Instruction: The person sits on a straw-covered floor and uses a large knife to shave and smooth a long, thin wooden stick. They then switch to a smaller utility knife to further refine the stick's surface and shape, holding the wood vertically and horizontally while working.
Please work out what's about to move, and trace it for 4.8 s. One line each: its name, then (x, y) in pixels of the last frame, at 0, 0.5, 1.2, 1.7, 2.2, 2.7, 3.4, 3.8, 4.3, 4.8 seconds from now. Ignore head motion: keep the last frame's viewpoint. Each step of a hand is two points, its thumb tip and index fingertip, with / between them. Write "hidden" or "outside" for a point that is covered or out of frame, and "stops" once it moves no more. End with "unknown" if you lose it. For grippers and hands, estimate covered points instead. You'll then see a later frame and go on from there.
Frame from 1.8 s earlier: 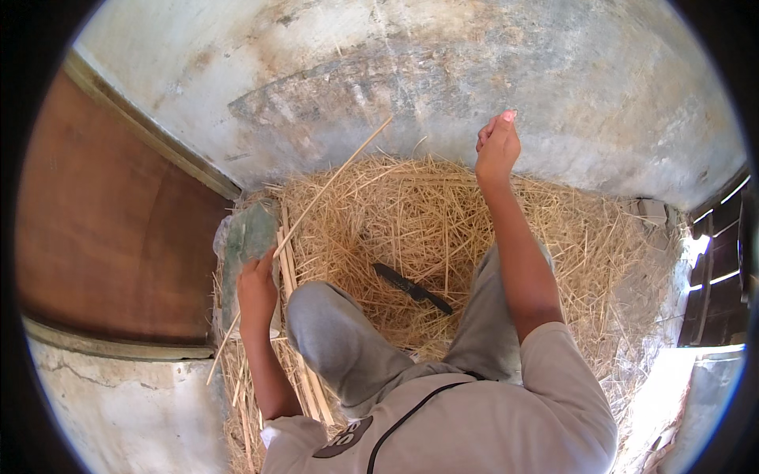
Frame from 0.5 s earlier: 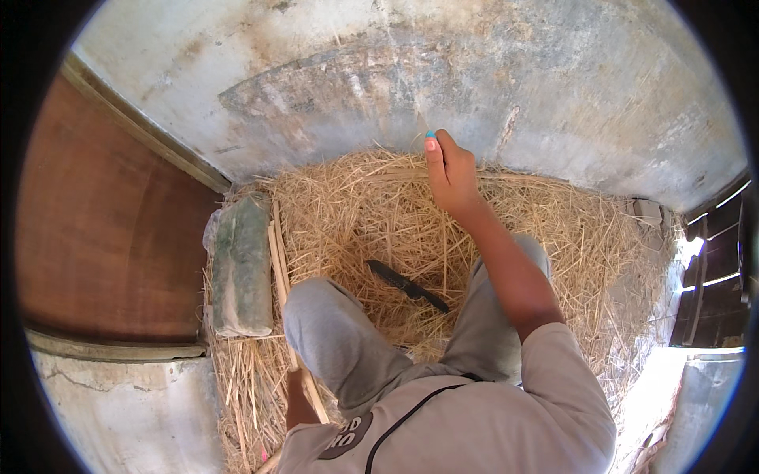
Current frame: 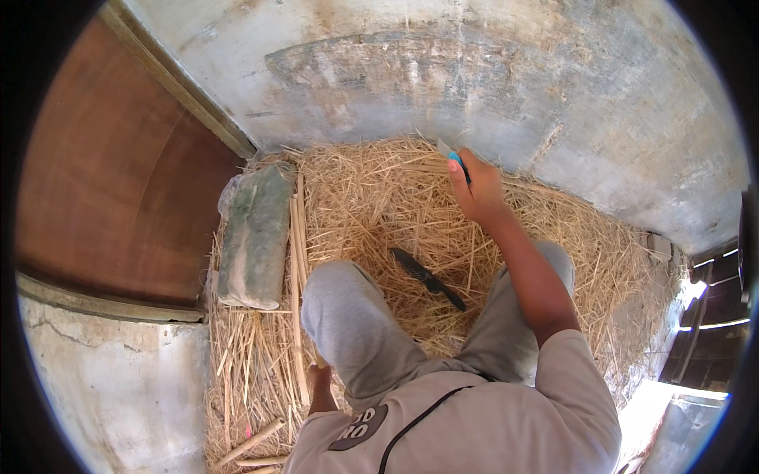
blue utility knife: (457, 161) (450, 166) (446, 182) (438, 183) (441, 182) (457, 175) (459, 201) (468, 211) (461, 214) (432, 234)
wide flat bamboo strip: (296, 296) (296, 296) (296, 296) (297, 278) (287, 239) (285, 205) (416, 127) (438, 141) (429, 153) (403, 184)
left hand: (327, 362)/(320, 366) (306, 357)/(305, 370) (336, 353)/(320, 353) (309, 352)/(317, 352) (299, 338)/(311, 346) (288, 336)/(300, 344) (390, 297)/(401, 302) (415, 284)/(412, 278) (425, 169)/(436, 160) (415, 196)/(423, 191)
right hand: (449, 162)/(457, 170) (443, 170)/(453, 177) (439, 186)/(450, 190) (431, 188)/(441, 191) (433, 189)/(441, 189) (441, 181)/(450, 189) (427, 211)/(428, 198) (446, 218)/(448, 210) (444, 216)/(447, 213) (418, 240)/(424, 232)

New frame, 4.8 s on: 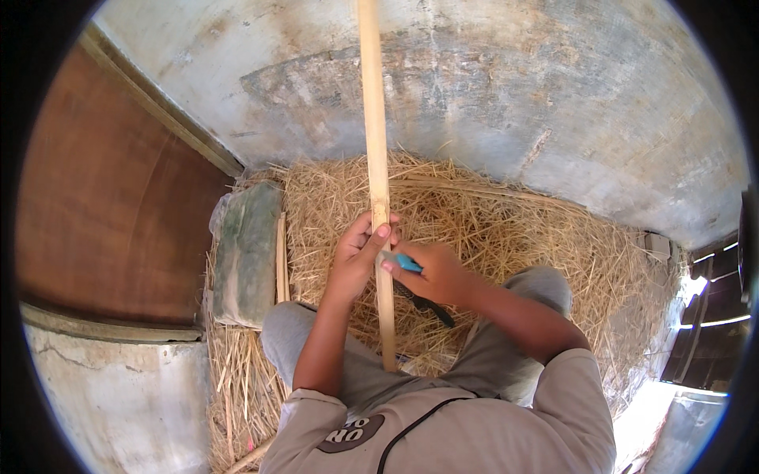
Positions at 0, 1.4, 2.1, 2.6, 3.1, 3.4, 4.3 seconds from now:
blue utility knife: (406, 262) (439, 201) (452, 197) (491, 178) (456, 209) (445, 219) (444, 197)
wide flat bamboo strip: (379, 205) (412, 224) (416, 226) (447, 240) (421, 228) (415, 228) (418, 218)
left hand: (384, 225)/(395, 218) (412, 232)/(421, 259) (422, 242)/(428, 267) (444, 266)/(448, 285) (425, 248)/(431, 268) (422, 245)/(429, 269) (424, 237)/(429, 258)
right hand: (391, 269)/(398, 260) (433, 196)/(441, 191) (451, 190)/(458, 185) (476, 173)/(483, 178) (445, 214)/(454, 210) (439, 220)/(444, 210) (442, 186)/(450, 185)

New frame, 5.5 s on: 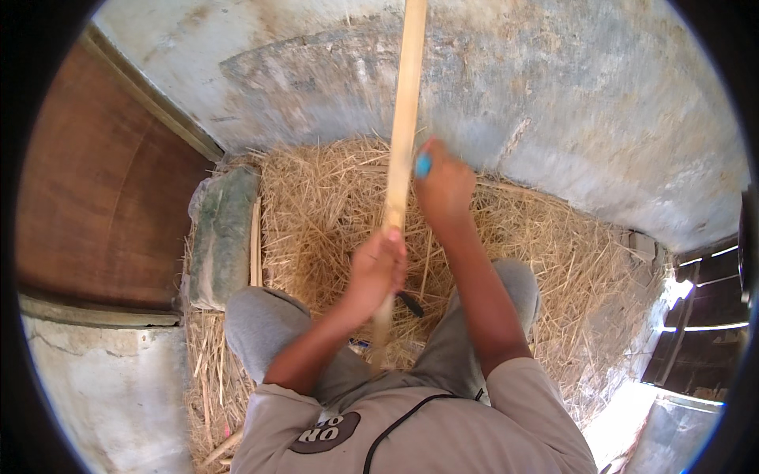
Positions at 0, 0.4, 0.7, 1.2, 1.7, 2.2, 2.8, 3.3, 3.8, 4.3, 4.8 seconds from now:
blue utility knife: (422, 166) (490, 138) (436, 180) (399, 194) (402, 177) (411, 172) (422, 165) (381, 191) (387, 184) (454, 128) (543, 131)
wide flat bamboo strip: (395, 213) (417, 229) (378, 202) (375, 211) (375, 210) (433, 237) (354, 213) (357, 208) (360, 212) (406, 229) (406, 231)
left hand: (401, 239)/(405, 258) (411, 257)/(415, 280) (369, 219)/(380, 249) (365, 230)/(377, 260) (367, 233)/(377, 262) (410, 287)/(412, 305) (350, 244)/(363, 263) (356, 233)/(366, 248) (363, 238)/(372, 257) (398, 266)/(403, 284) (393, 276)/(398, 296)
right hand: (436, 141)/(439, 156) (481, 126)/(478, 146) (412, 158)/(423, 168) (386, 179)/(388, 163) (393, 150)/(403, 161) (458, 111)/(458, 127) (407, 145)/(417, 158) (374, 171)/(382, 184) (387, 161)/(394, 169) (442, 115)/(446, 127) (527, 117)/(518, 139)

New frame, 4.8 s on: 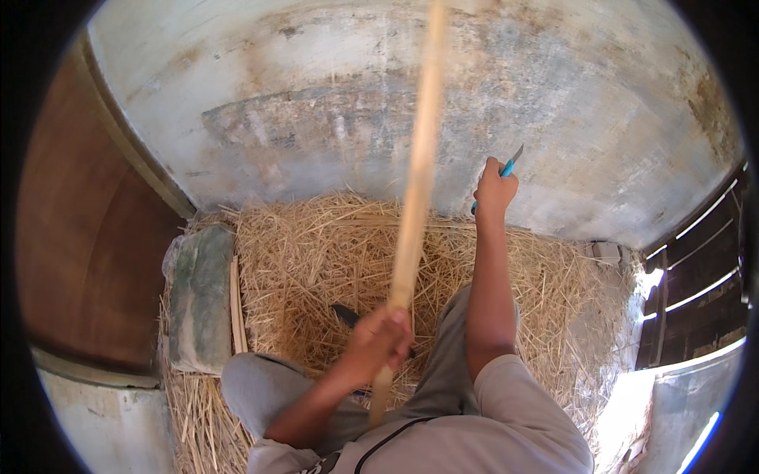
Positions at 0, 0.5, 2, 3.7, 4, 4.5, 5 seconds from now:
blue utility knife: (506, 169) (403, 196) (532, 178) (492, 184) (478, 183) (469, 171) (486, 177)
wide flat bamboo strip: (406, 270) (360, 264) (443, 190) (400, 221) (389, 225) (393, 211) (402, 212)
left hand: (400, 311)/(405, 330) (365, 294)/(373, 303) (312, 265)/(313, 259) (268, 261)/(274, 263) (270, 222)/(284, 220) (95, 169)/(85, 168) (411, 230)/(408, 219)
right hand: (491, 159)/(485, 180) (382, 176)/(378, 216) (513, 139)/(496, 166) (461, 149)/(442, 178) (444, 151)/(436, 186) (439, 148)/(432, 180) (456, 147)/(439, 187)

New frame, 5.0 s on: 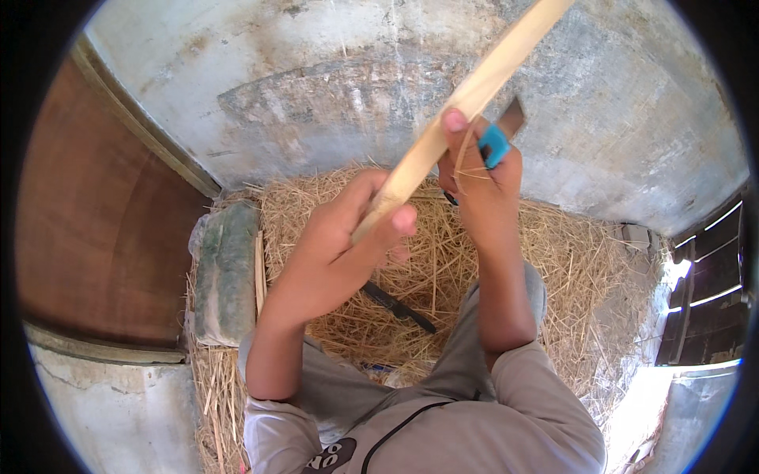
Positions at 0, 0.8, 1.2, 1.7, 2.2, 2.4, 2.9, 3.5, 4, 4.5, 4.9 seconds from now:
blue utility knife: (492, 145) (411, 194) (399, 192) (461, 50) (441, 191) (397, 232) (401, 157) (437, 24) outside (486, 88) (408, 172)
wide flat bamboo strip: (401, 184) (378, 226) (369, 227) (391, 242) (343, 233) (359, 243) (368, 246) (382, 250) (387, 235) (353, 229) (378, 236)
left hand: (407, 203)/(411, 192) (394, 257)/(380, 262) (383, 264)/(377, 269) (397, 290)/(393, 290) (358, 276)/(363, 273) (375, 282)/(376, 278) (384, 285)/(382, 291) (390, 296)/(386, 303) (390, 290)/(386, 298) (370, 276)/(366, 286) (389, 275)/(388, 287)
right hand: (455, 112)/(443, 156) (407, 152)/(419, 181) (404, 149)/(413, 179) (463, 42)/(464, 67) (425, 156)/(436, 178) (383, 196)/(402, 218) (389, 139)/(406, 165) (428, 11)/(442, 42) outside (457, 72)/(478, 104) (396, 139)/(417, 166)

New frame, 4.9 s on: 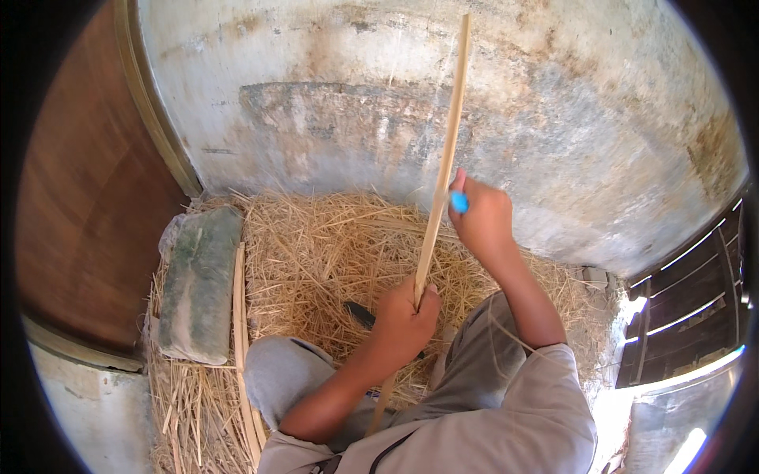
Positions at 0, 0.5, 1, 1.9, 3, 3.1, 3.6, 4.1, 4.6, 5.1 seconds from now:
blue utility knife: (459, 203) (471, 188) (464, 136) (525, 40) (423, 229) (425, 224) (451, 170) (499, 71) (550, 76) (445, 196)
wide flat bamboo strip: (427, 255) (436, 250) (420, 250) (444, 257) (404, 253) (407, 249) (422, 245) (437, 244) (426, 232) (416, 245)
left hand: (436, 290)/(431, 302) (440, 293)/(433, 303) (428, 284)/(424, 294) (446, 301)/(437, 314) (412, 282)/(400, 292) (415, 280)/(403, 289) (428, 285)/(417, 296) (437, 300)/(427, 310) (428, 294)/(424, 302) (432, 297)/(415, 306)
right hand: (457, 173)/(465, 199) (467, 159)/(476, 182) (467, 115)/(478, 145) (532, 50)/(532, 54) (429, 210)/(433, 230) (433, 204)/(437, 225) (462, 154)/(457, 178) (511, 66)/(504, 89) (543, 73)/(542, 92) (450, 174)/(452, 200)

